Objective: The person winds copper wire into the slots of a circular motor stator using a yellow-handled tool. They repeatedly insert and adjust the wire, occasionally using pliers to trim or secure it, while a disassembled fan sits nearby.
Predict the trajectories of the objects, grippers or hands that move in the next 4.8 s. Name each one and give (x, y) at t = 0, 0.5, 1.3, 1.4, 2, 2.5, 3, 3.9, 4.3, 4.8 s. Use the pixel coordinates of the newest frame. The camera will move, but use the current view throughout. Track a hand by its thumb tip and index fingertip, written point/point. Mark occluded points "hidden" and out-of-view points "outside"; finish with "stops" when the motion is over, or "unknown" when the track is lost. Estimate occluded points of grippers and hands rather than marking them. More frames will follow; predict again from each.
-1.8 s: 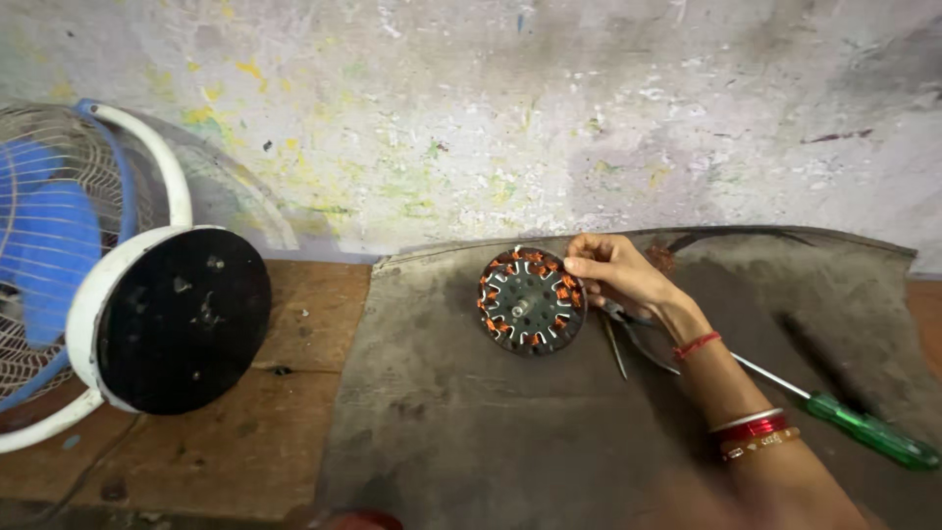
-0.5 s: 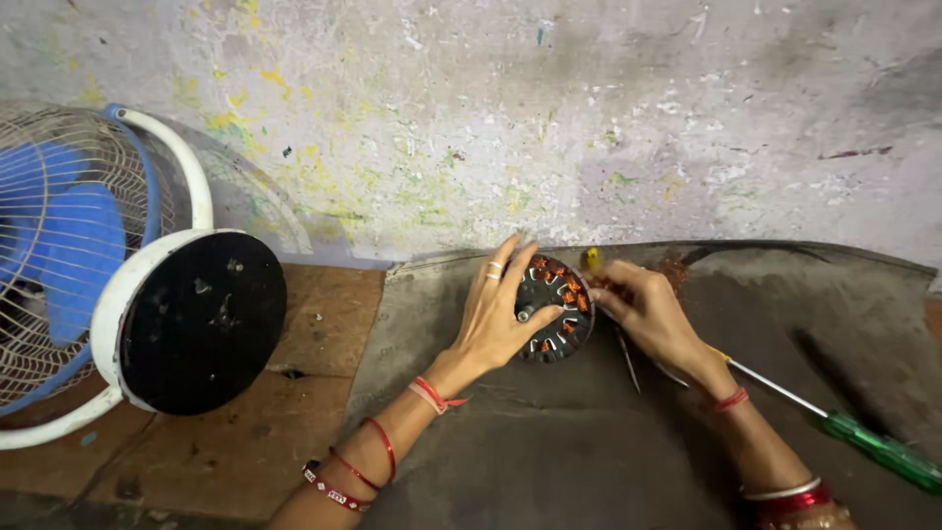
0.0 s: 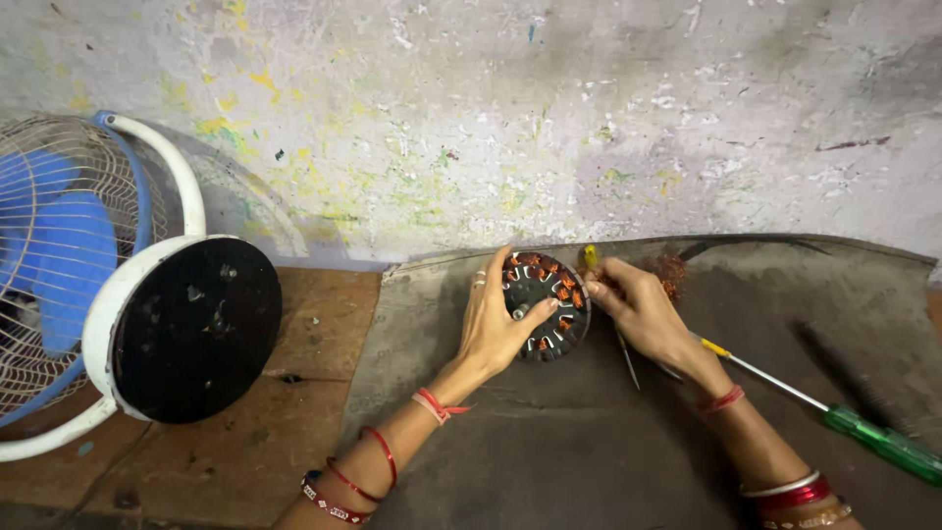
round motor stator with copper coils: (537, 306) (527, 303) (518, 296) (522, 295) (525, 296) stops
small tangle of copper wire: hidden (588, 283) (582, 279) (584, 276) (586, 279) (614, 285) (611, 285) (608, 289) (610, 291) (587, 277)
left hand: (552, 306)/(504, 245) (545, 303)/(506, 243) (533, 284)/(496, 239) (530, 284)/(495, 239) (537, 289)/(499, 240) (540, 295)/(502, 241) (547, 299)/(493, 233) (545, 304)/(506, 238) stops
right hand: (588, 285)/(592, 279) (588, 283)/(588, 291) (595, 280)/(585, 291) (595, 274)/(588, 286) (581, 291)/(584, 278) (584, 284)/(585, 276) (573, 292)/(575, 291) (579, 307)/(584, 293) (585, 308)/(594, 311) (602, 276)/(604, 279)

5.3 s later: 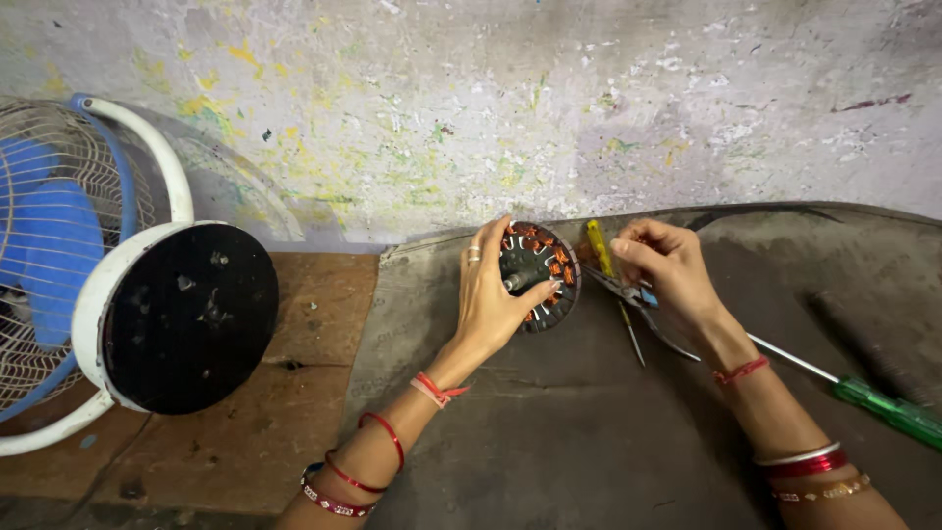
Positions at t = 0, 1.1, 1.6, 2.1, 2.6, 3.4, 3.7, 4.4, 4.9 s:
small tangle of copper wire: hidden (590, 255) (614, 273) hidden hidden (587, 258) (589, 256) (590, 258) hidden
left hand: (553, 287)/(504, 215) (535, 268)/(506, 217) (533, 265)/(503, 216) (512, 246)/(497, 219) (500, 242)/(497, 227) (547, 278)/(511, 216) (545, 279)/(484, 219) (542, 277)/(494, 225) (577, 311)/(563, 240)
right hand: (617, 245)/(618, 253) (599, 254)/(595, 260) (583, 295)/(590, 301) (607, 257)/(604, 260) (612, 254)/(610, 259) (599, 257)/(597, 267) (591, 280)/(585, 281) (597, 276)/(595, 277) (598, 259)/(592, 261)

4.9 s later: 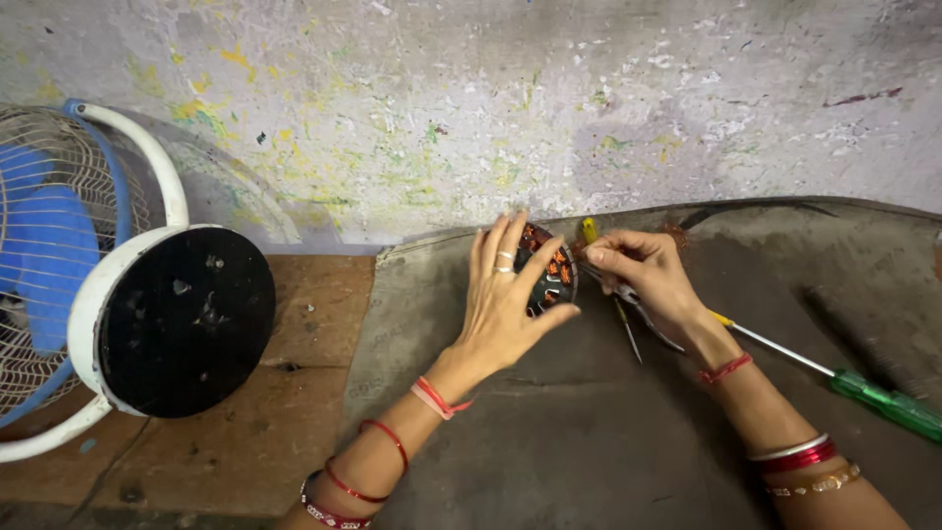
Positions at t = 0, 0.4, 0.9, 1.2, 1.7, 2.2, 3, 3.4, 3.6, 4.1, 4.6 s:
small tangle of copper wire: hidden hidden hidden (584, 251) (584, 253) (600, 254) (617, 264) stops
left hand: (574, 308)/(559, 237) (569, 317)/(557, 236) (570, 311)/(555, 237) (567, 306)/(548, 232) stops
right hand: (594, 255)/(588, 258) (602, 259)/(595, 263) (613, 248)/(613, 257) (607, 239)/(605, 248) (589, 279)/(587, 289) (588, 269)/(588, 245) (595, 262)/(606, 267) (595, 255)/(603, 259) (595, 251)/(612, 260) (577, 268)/(575, 264) (582, 261)/(582, 268)

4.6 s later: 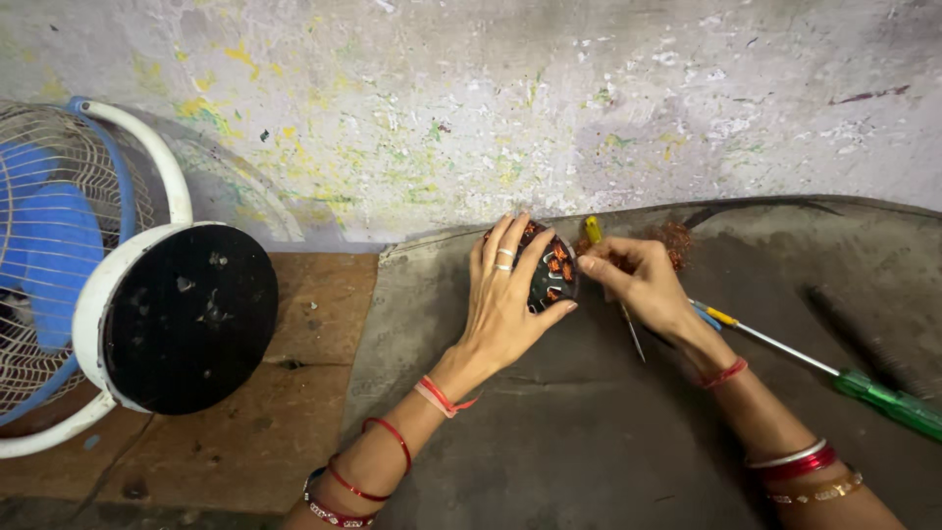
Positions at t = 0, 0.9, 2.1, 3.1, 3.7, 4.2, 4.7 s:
right hand: (586, 262)/(585, 268) (591, 266)/(588, 265) (587, 267)/(586, 260) (602, 274)/(618, 288) (608, 240)/(624, 251) (590, 268)/(602, 267) (588, 292)/(601, 287)

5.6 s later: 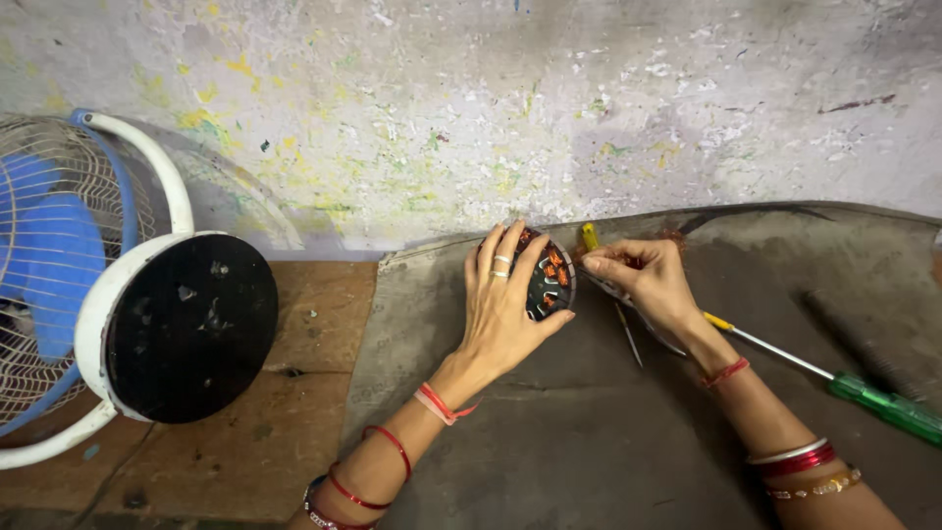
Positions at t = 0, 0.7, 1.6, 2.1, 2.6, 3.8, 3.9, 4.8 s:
small tangle of copper wire: (624, 264) (584, 258) (620, 264) (617, 267) (584, 261) (647, 258) (642, 257) (653, 243)
left hand: (567, 317)/(542, 236) (567, 317)/(544, 237) (567, 319)/(544, 238) (567, 318)/(544, 238) (568, 319)/(544, 238) (499, 255)/(504, 255) (504, 257)/(508, 266) (495, 244)/(497, 256)
right hand: (591, 264)/(587, 262) (595, 262)/(594, 271) (587, 266)/(583, 257) (587, 268)/(573, 267) (596, 259)/(600, 279) (654, 233)/(632, 237) (670, 229)/(635, 228) (687, 217)/(632, 214)

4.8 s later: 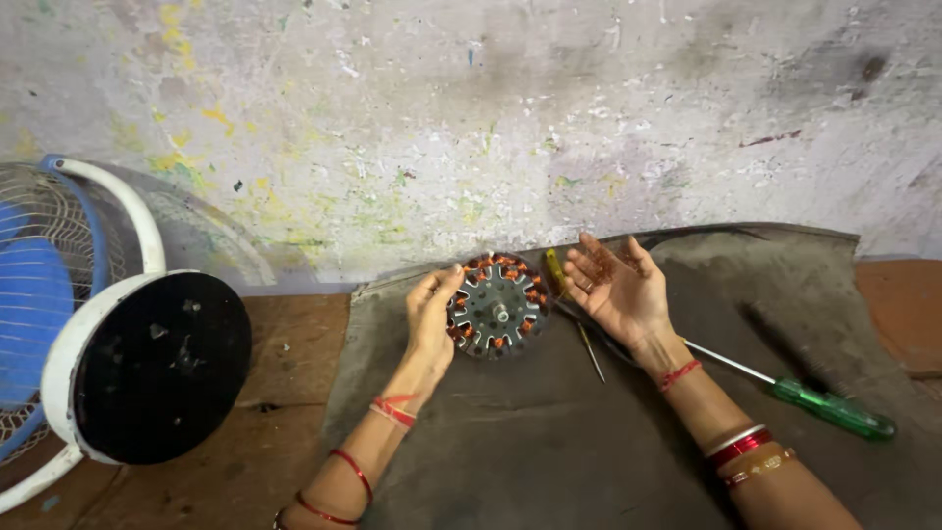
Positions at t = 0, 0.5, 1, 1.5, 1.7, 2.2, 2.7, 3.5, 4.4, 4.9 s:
small tangle of copper wire: (603, 264) (584, 286) (565, 307) (556, 307) (560, 307) (572, 298) (579, 287) (577, 287) (576, 292) (576, 295)
left hand: (461, 271)/(463, 282) (458, 269)/(450, 256) (527, 330)/(500, 267) (510, 315)/(480, 258) (504, 313)/(474, 259) (492, 311)/(460, 259) (493, 315)/(470, 258) (490, 314)/(468, 259) (487, 301)/(464, 265) (481, 293)/(477, 283)
right hand: (631, 239)/(583, 239) (571, 283)/(560, 281) (554, 331)/(544, 318) (546, 340)/(550, 322) (545, 332)/(547, 322) (550, 311)/(546, 306) (549, 291)/(545, 292) (549, 288)/(547, 290) (552, 287)/(550, 294) (559, 318)/(554, 306)

